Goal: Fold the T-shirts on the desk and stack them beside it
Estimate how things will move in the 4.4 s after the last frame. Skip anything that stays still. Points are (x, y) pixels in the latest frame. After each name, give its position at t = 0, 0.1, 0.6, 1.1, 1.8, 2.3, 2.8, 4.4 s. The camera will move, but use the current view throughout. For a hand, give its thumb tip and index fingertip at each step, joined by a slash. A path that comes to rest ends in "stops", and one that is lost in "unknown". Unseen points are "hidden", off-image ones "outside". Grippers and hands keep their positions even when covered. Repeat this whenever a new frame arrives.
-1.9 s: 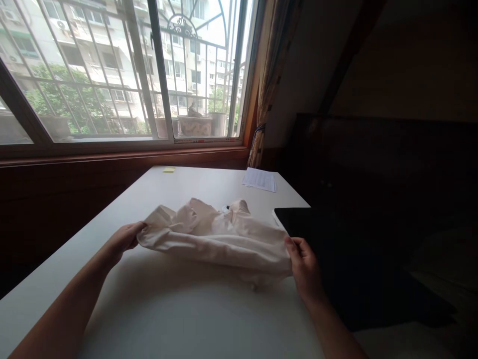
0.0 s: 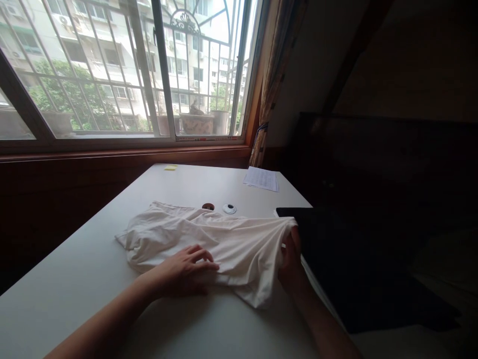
white T-shirt: (211, 243) (212, 244) (208, 238) (198, 243) (193, 239) (195, 243) (193, 243) (222, 331)
left hand: (205, 293)/(218, 272) (203, 275)/(211, 269) (174, 226)/(175, 228) (203, 267)/(209, 258) (177, 227)/(179, 232) (174, 223)/(176, 223) (170, 221)/(173, 221) (123, 208)/(138, 194)

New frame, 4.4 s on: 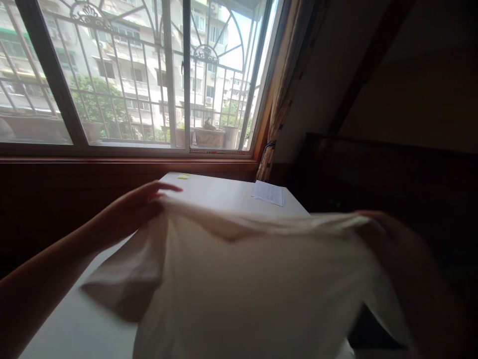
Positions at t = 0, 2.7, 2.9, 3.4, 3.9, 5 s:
white T-shirt: (250, 294) (220, 295) (219, 292) (216, 290) (212, 290) (211, 288)
left hand: (165, 209)/(173, 198) (170, 281)/(181, 263) (171, 266)/(177, 263) (131, 240)/(128, 243) unknown
right hand: (345, 217)/(344, 209) (274, 289)/(270, 276) (278, 284)/(273, 278) (306, 270)/(300, 272) (273, 244)/(270, 246) (245, 233)/(241, 229)

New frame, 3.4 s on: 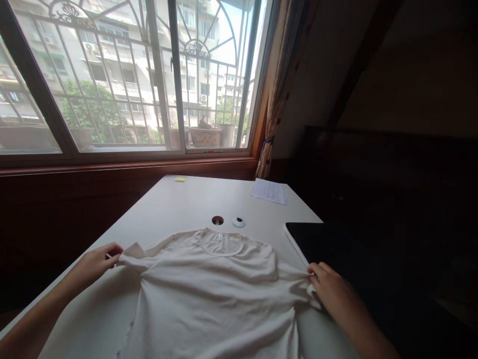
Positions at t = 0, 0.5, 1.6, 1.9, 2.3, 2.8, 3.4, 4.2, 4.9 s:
white T-shirt: (219, 304) (215, 303) (214, 300) (213, 297) (213, 296) (213, 296) (212, 294) (200, 297) (203, 299)
right hand: (314, 275)/(308, 277) (278, 249)/(274, 250) (247, 237)/(243, 233) (248, 236)/(244, 233) (248, 237)/(244, 233) (248, 237)/(245, 234) (248, 237)/(245, 235) (255, 239)/(253, 235) (288, 263)/(288, 253)

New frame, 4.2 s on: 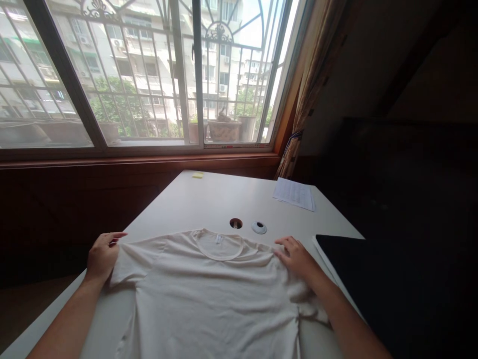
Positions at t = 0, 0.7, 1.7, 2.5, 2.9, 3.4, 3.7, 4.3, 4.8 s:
left hand: (115, 245)/(125, 235) (220, 246)/(224, 236) (246, 239)/(242, 226) (240, 231)/(243, 225) (240, 231)/(243, 224) (240, 230)/(244, 224) (263, 248)/(269, 242) (266, 255)/(265, 239) (265, 255)/(266, 239)
right hand: (279, 251)/(275, 246) (319, 285)/(318, 272) (316, 277)/(312, 270) (330, 273)/(337, 264) (316, 277)/(326, 262) (322, 278)/(316, 262) (315, 280)/(325, 257) (323, 290)/(318, 262) (313, 281)/(311, 263)

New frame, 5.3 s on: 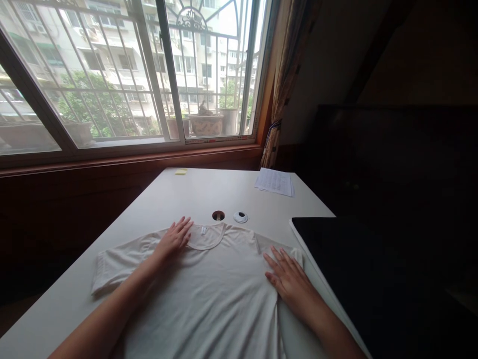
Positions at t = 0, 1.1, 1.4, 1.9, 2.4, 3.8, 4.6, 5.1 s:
white T-shirt: (205, 299) (203, 293) (208, 286) (212, 277) (213, 267) stops
right hand: (268, 274)/(264, 255) (225, 241)/(229, 225) (228, 232)/(232, 218) (230, 221)/(234, 209) (231, 214)/(235, 204) unknown

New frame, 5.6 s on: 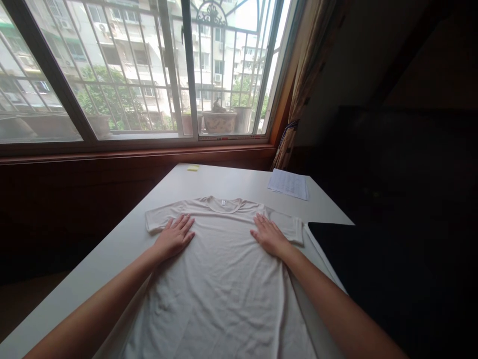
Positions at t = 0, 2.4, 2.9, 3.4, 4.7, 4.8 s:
white T-shirt: (220, 267) hidden hidden (222, 278) (224, 270) (224, 270)

